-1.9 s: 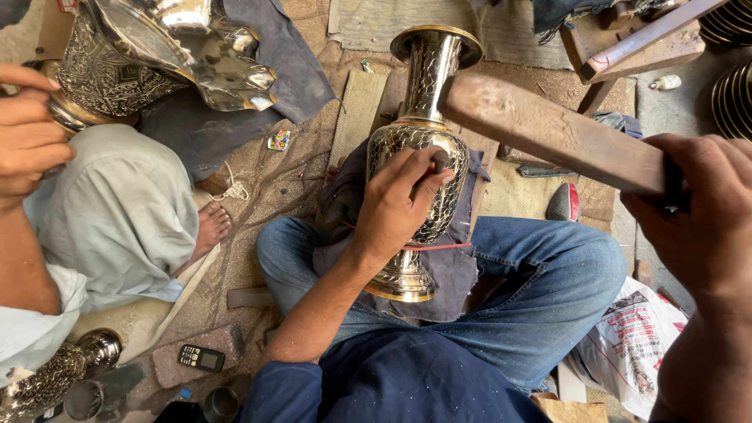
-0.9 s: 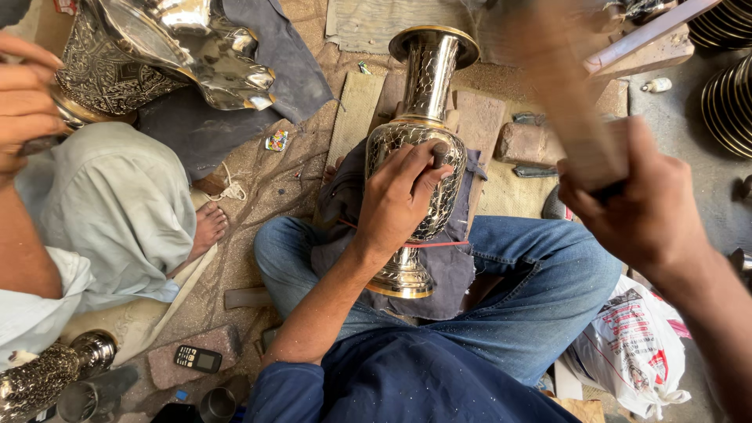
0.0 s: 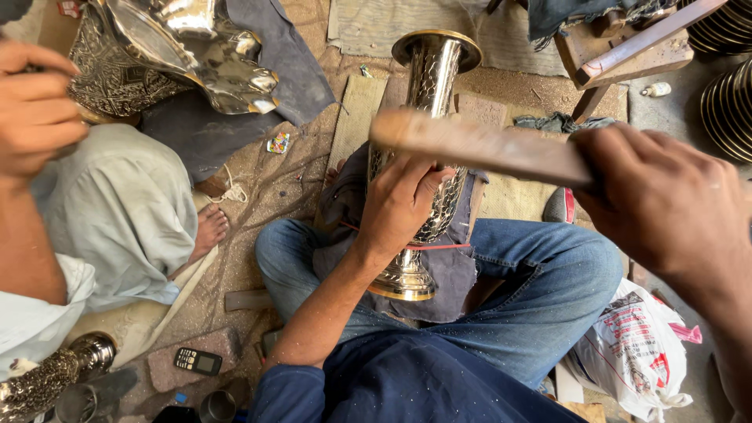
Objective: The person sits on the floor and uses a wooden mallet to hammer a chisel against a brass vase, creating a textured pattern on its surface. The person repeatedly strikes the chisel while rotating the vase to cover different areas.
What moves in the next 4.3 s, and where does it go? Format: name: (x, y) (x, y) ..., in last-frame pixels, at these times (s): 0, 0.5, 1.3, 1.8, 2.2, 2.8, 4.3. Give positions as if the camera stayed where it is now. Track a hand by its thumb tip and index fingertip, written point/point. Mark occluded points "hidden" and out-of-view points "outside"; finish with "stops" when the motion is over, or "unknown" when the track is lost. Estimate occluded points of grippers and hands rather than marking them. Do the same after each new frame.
wooden mallet: (529, 155) (527, 154) (547, 137) (552, 126) (552, 129) (636, 106) (617, 128)
small metal chisel: hidden hidden (445, 155) (447, 154) (448, 155) (453, 155) (435, 173)
left hand: (451, 172)/(443, 154) (453, 172)/(446, 149) (450, 170)/(444, 144) (450, 173)/(446, 145) (451, 173)/(450, 145) (455, 173)/(453, 140) (442, 181)/(437, 163)
right hand: (565, 175)/(590, 154) (574, 173)/(588, 158) (584, 192)/(604, 154) (587, 202)/(614, 160) (579, 174)/(604, 136) (573, 159)/(596, 129) (593, 208)/(642, 178)

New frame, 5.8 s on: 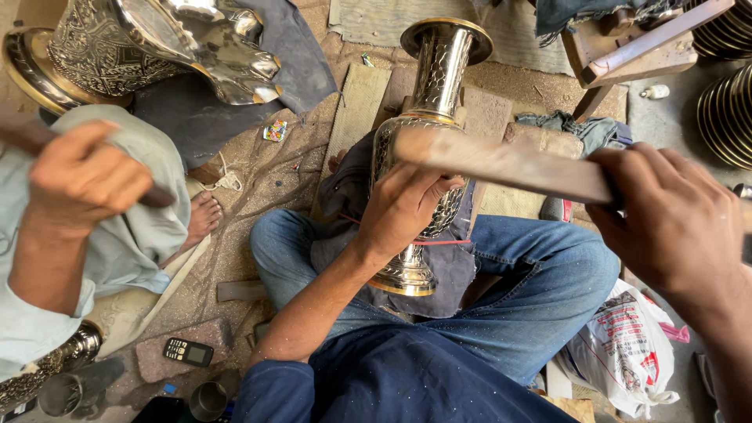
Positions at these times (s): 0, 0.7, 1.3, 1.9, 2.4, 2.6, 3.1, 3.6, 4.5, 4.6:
wooden mallet: (546, 174) (541, 184) (577, 164) (564, 163) (555, 184) (639, 181) (574, 222) (546, 205) (562, 223) (581, 212)
small metal chisel: hidden hidden (464, 165) (467, 166) (462, 169) (369, 146) (408, 178) (446, 189) (455, 195) (432, 197)
left hand: (458, 182)/(454, 164) (462, 184)/(463, 162) (464, 188)/(465, 150) (465, 185)/(469, 150) (457, 181)/(468, 153) (387, 150)/(380, 122) (425, 190)/(421, 164) (455, 200)/(450, 179) (456, 207)/(461, 189) (439, 198)/(440, 186)
right hand: (580, 199)/(604, 160) (584, 220)/(602, 197) (591, 210)/(626, 171) (584, 222)/(609, 186) (609, 250)/(629, 217) (585, 248)/(607, 221) (533, 262)/(542, 252) (585, 255)/(600, 198) (615, 272)/(625, 228) (615, 271)/(641, 229)

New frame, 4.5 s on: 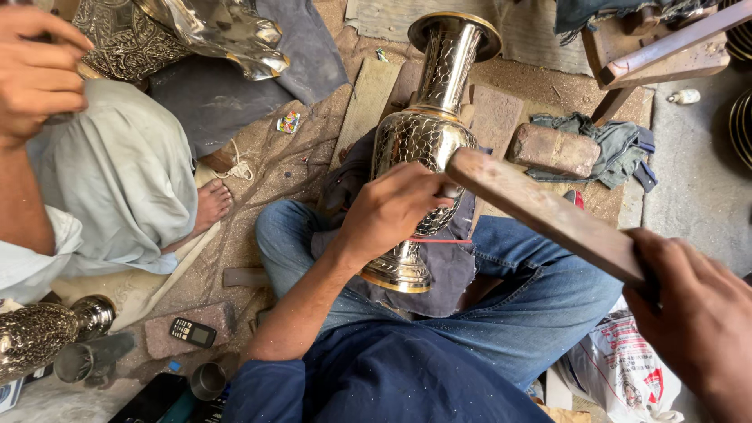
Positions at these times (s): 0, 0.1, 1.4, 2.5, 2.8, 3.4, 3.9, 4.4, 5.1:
wooden mallet: (564, 226) (584, 214) (505, 266) (481, 279) (476, 274) (482, 283) (480, 277) (484, 279) (566, 234)
small metal chisel: (448, 190) (423, 191) (411, 251) hidden hidden hidden hidden hidden (348, 222)
left hand: (448, 203)/(453, 184) (430, 192)/(431, 180) (407, 246)/(424, 237) (401, 254)/(409, 248) (407, 250)/(418, 237) (404, 254)/(420, 240) (406, 242)/(415, 231) (399, 239)/(418, 240) (364, 231)/(360, 217)
right hand: (618, 279)/(630, 233) (618, 278)/(647, 234) (537, 305)/(566, 295) (510, 283)/(520, 280) (511, 278)/(520, 272) (516, 295)/(526, 285) (522, 294)/(528, 290) (516, 294)/(526, 287) (513, 296)/(534, 287)

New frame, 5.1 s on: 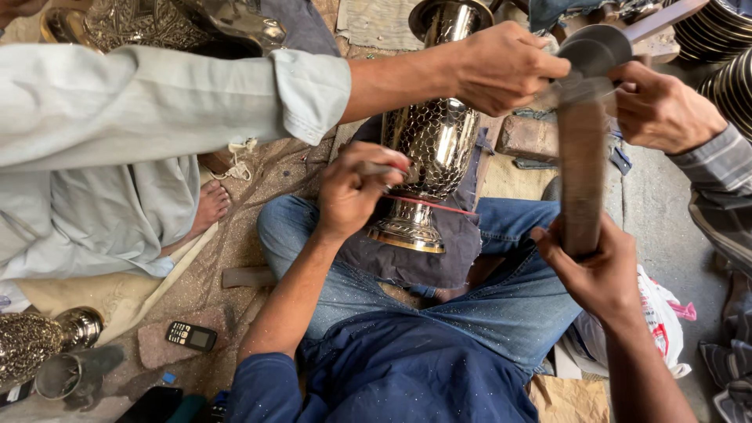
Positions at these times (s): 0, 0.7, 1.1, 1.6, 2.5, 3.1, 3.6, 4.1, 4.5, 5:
wooden mallet: (583, 170) (522, 253) (524, 250) (672, 184) (595, 196) (564, 191) (536, 200) (523, 192) (669, 169) (555, 163)
small metal chisel: (378, 169) (411, 197) (414, 190) (428, 177) (483, 180) (482, 177) stops
left hand: (394, 178)/(390, 163) (422, 217)/(418, 195) (417, 216)/(420, 201) (441, 185)/(443, 167) (474, 194)/(485, 167) (473, 191)/(483, 165) (476, 191)/(489, 169) (483, 189)/(492, 169) (478, 188)/(490, 161) (477, 188)/(483, 162)
right hand: (539, 241)/(558, 228) (573, 257)/(585, 242) (593, 265)/(608, 250) (577, 242)/(587, 248) (547, 232)/(575, 218) (553, 248)/(583, 227) (565, 238)/(589, 221) (549, 222)/(578, 200) (565, 204)/(586, 186) (555, 228)/(574, 196)

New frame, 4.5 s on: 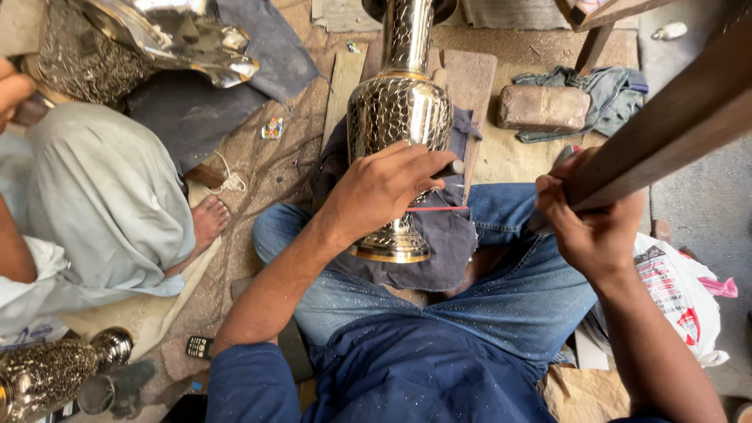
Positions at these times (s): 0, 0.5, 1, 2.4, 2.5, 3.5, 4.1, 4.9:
wooden mallet: (652, 141) (529, 144) (581, 171) (514, 201) (650, 191) (530, 222) (553, 220) (553, 228)
small metal chisel: (448, 169) (443, 168) (443, 175) (440, 170) (440, 169) (437, 183) (451, 182) (454, 190)
left hand: (438, 186)/(446, 156) (436, 186)/(441, 157) (431, 192)/(441, 162) (432, 180)/(437, 158) (431, 187)/(443, 157) (434, 192)/(448, 161) (425, 189)/(453, 165) (435, 197)/(463, 170)
right hand: (539, 191)/(560, 169) (535, 215)/(552, 179) (537, 200)/(571, 165) (552, 250)/(574, 220) (552, 237)/(582, 215) (559, 256)/(578, 233) (555, 244)/(571, 230) (553, 265)/(574, 256)

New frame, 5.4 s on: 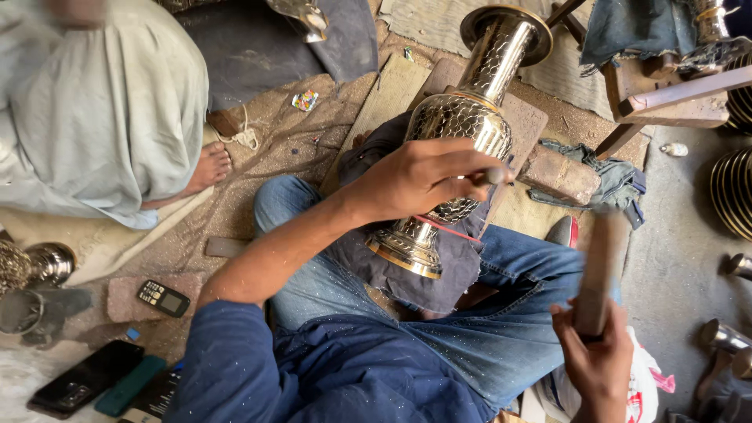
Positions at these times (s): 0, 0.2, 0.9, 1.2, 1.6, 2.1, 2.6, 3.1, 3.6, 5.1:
wooden mallet: (599, 280) (610, 229) (680, 225) (533, 226) (520, 213) (687, 265) (683, 227) (650, 225) (655, 223) (683, 239)
small metal chisel: (484, 177) (476, 194) (479, 196) (480, 197) (481, 198) (483, 199) (483, 198) (487, 200) (490, 202) (482, 203)
left hand: (480, 201)/(506, 176) (467, 206)/(485, 183) (469, 212)/(491, 184) (462, 201)/(480, 184) (476, 207)/(493, 189) (475, 213)/(491, 187) (473, 212)/(491, 186) (472, 211)/(499, 186) (471, 214)/(501, 189) (469, 214)/(493, 191)
right hand: (549, 306)/(576, 305) (555, 280)/(587, 263) (549, 242)/(570, 219) (557, 252)/(589, 225) (557, 257)/(584, 232) (566, 238)/(599, 229) (564, 241)/(583, 233) (562, 246)/(578, 234) (558, 262)/(582, 246) (561, 267)/(607, 233)

